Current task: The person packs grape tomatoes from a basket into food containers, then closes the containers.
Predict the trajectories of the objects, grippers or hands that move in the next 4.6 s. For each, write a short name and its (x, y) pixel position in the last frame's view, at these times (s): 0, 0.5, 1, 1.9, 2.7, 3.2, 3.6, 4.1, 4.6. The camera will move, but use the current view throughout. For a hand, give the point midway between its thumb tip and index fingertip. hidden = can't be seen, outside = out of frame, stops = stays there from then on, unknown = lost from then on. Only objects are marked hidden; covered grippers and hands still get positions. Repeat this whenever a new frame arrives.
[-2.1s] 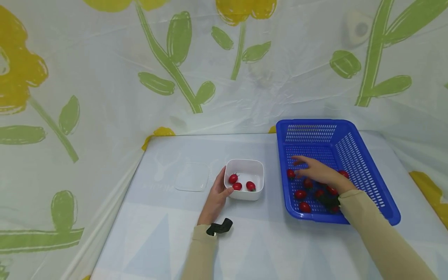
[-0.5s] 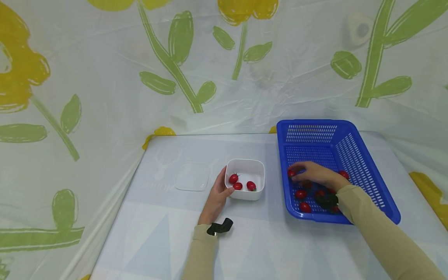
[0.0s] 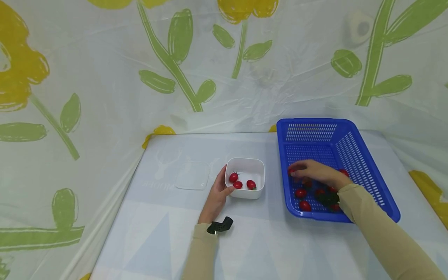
red grape tomato: (292, 171) (296, 162) (299, 159) (287, 163) (265, 167) (257, 171) (255, 173) stops
right hand: (290, 173) (295, 162) (297, 160) (286, 161) (263, 166) (255, 169) (252, 172) (251, 171) (248, 174)

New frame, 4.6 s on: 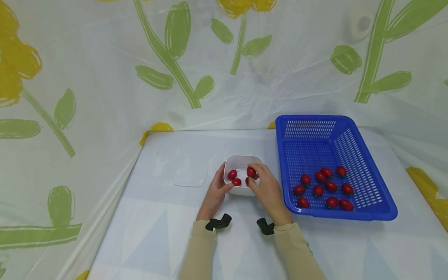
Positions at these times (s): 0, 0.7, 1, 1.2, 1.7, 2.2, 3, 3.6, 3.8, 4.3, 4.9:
red grape tomato: (251, 172) (248, 174) (248, 175) (242, 183) stops
right hand: (247, 172) (245, 174) (245, 175) (245, 175) (247, 171) (239, 177) (268, 168) (297, 170) (300, 170) (304, 173) (300, 177)

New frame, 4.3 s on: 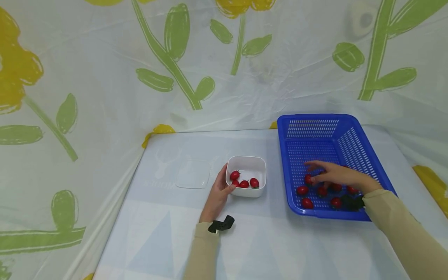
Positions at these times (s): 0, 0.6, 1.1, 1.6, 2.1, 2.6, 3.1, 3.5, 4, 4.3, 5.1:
red grape tomato: (308, 179) (307, 176) (309, 175) (309, 168) (311, 158) (311, 157) (295, 162) (282, 163) (264, 169) (257, 172) (256, 171)
right hand: (308, 173) (304, 177) (306, 179) (306, 170) (309, 158) (308, 157) (293, 162) (280, 164) (262, 171) (255, 173) (253, 172)

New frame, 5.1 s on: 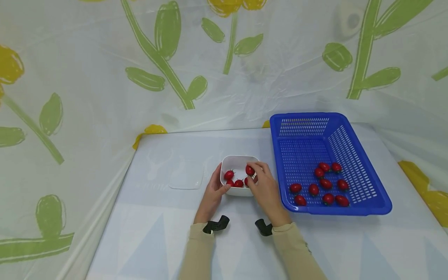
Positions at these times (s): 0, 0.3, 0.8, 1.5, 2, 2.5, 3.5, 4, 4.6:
right hand: (247, 171) (248, 171) (247, 171) (236, 180) (239, 177) (255, 171) (308, 159) (322, 161) (322, 172)

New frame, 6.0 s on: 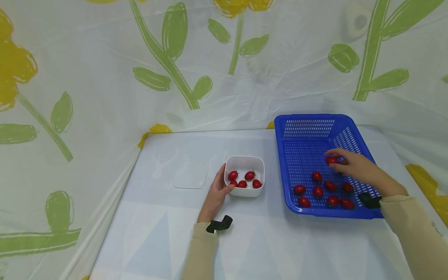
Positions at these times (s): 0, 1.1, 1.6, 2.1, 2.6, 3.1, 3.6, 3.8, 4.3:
red grape tomato: (331, 160) (304, 160) (284, 163) (259, 168) (255, 172) (251, 176) (244, 178) (242, 175) (242, 175)
right hand: (327, 161) (300, 161) (280, 164) (255, 169) (251, 174) (247, 177) stops

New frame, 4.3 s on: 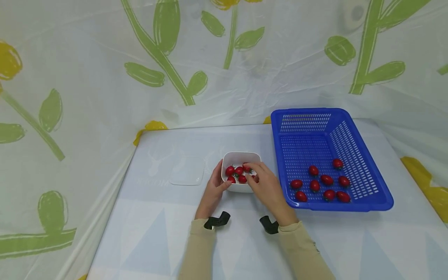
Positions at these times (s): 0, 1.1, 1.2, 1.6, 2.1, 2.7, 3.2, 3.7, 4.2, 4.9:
red grape tomato: (296, 184) (296, 184) (296, 184) (296, 184) (296, 184) (296, 184) (294, 184) (291, 183) (294, 179) (300, 165)
right hand: (244, 172) (252, 175) (256, 173) (275, 173) (289, 171) (293, 176) (292, 181) (290, 185) (290, 183) (295, 170)

